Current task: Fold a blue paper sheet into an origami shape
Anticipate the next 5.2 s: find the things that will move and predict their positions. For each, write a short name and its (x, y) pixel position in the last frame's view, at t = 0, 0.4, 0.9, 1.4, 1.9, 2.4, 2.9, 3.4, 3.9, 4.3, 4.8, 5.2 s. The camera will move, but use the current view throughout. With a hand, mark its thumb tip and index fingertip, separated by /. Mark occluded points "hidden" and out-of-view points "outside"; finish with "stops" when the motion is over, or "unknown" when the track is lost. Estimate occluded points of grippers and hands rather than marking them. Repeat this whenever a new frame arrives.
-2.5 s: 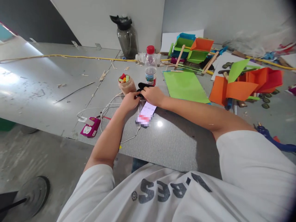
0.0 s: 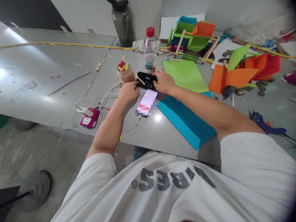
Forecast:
small wooden clothespin: (141, 81) hidden hidden hidden hidden hidden (144, 88) (143, 90) hidden hidden hidden hidden
left hand: (136, 88)/(139, 83) (136, 86)/(138, 83) (137, 86)/(139, 82) (139, 86)/(143, 81) (139, 87)/(143, 83) (139, 87)/(143, 84) (138, 88)/(144, 86) (142, 91)/(144, 89) (136, 87)/(141, 87) (132, 89)/(134, 91) (134, 92)/(135, 92) (135, 90)/(135, 88)

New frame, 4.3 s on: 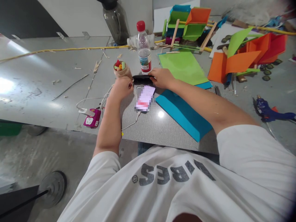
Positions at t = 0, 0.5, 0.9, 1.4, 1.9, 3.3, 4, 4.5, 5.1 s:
blue paper sheet: (186, 115) (186, 115) (186, 115) (186, 115) (186, 115) (238, 124) (227, 125) (220, 135) (222, 137)
left hand: (129, 87)/(132, 89) (132, 90)/(133, 89) (133, 88)/(133, 86) (131, 88)/(134, 88) (135, 89)/(135, 87) (170, 114)/(186, 108) (163, 110)/(164, 112) (174, 133)/(172, 121) (168, 124)/(172, 121)
right hand: (151, 78)/(147, 77) (151, 77)/(148, 74) (154, 81)/(149, 75) (153, 78)/(150, 75) (153, 78)/(149, 75) (177, 103)/(173, 102) (220, 126)/(208, 125) (195, 152)/(184, 146) (213, 144)/(202, 143)

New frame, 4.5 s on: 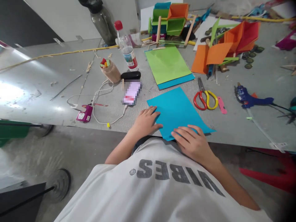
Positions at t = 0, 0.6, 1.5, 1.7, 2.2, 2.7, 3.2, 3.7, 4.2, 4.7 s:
blue paper sheet: (177, 113) (175, 116) (174, 110) (177, 101) (177, 77) (175, 81) (174, 85) (166, 82) (156, 74) (152, 75)
left hand: (161, 124)/(160, 113) (155, 115)/(160, 113) (156, 115)/(154, 106) (162, 114)/(161, 112) (167, 88)/(158, 96) (162, 87)/(151, 99) (164, 91)/(161, 91) (162, 90)/(158, 92) (159, 87)/(155, 90) (155, 83)/(152, 92)
right hand: (179, 140)/(166, 134) (195, 132)/(185, 132) (179, 120)/(172, 120) (174, 105)/(169, 105) (183, 80)/(202, 60) (182, 83)/(185, 74) (179, 85)/(185, 75) (166, 96)/(176, 83) (165, 100)/(173, 84) (165, 99)/(171, 89)

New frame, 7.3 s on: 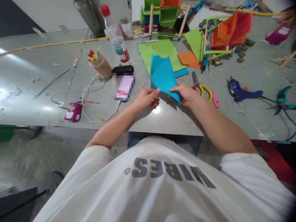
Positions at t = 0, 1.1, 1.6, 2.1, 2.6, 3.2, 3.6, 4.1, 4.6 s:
blue paper sheet: (164, 75) (169, 87) (167, 87) (166, 83) (166, 84) (162, 75) (157, 68) (158, 73) (147, 66)
left hand: (163, 86)/(156, 95) (159, 89)/(155, 91) (159, 90)/(155, 89) (155, 83)/(152, 86) (154, 83)/(155, 84) (153, 79)/(151, 81) (143, 74)/(144, 76) (158, 83)/(152, 82) (151, 79)/(146, 76)

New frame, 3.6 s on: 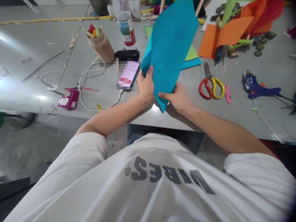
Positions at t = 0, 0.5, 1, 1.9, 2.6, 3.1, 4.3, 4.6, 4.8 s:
blue paper sheet: (169, 52) (170, 57) (158, 48) (142, 36) (138, 37) (137, 36) (139, 35) (138, 34) (134, 34)
left hand: (152, 59)/(151, 63) (167, 71)/(160, 70) (160, 66)/(153, 62) (151, 56)/(140, 54) (150, 57)/(142, 59) (152, 55)/(143, 59) (156, 57)/(147, 58) (154, 56)/(143, 57) (152, 55)/(142, 56)
right hand: (154, 95)/(162, 81) (163, 89)/(166, 78) (164, 90)/(169, 81) (168, 86)/(173, 82) (167, 89)/(173, 85) (166, 87)/(174, 84) (164, 87)/(170, 81) stops

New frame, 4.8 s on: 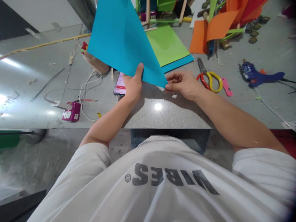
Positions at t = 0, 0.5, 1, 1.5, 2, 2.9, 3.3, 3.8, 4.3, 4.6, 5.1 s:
blue paper sheet: (123, 43) (123, 44) (126, 44) (129, 47) (128, 48) (118, 45) (130, 48) (128, 48) (132, 50) (133, 50) (137, 51)
left hand: (142, 60)/(134, 62) (145, 60)/(136, 64) (140, 58)/(130, 57) (147, 64)/(139, 66) (161, 69)/(148, 74) (151, 58)/(142, 69) (150, 59)/(139, 68) unknown
right hand: (161, 88)/(165, 80) (159, 87)/(168, 82) (158, 85)/(167, 85) (155, 83)/(167, 88) (155, 85)/(168, 89) (156, 82)/(168, 87) (157, 83)/(168, 90) (159, 78)/(168, 86) (157, 84)/(169, 89) stops

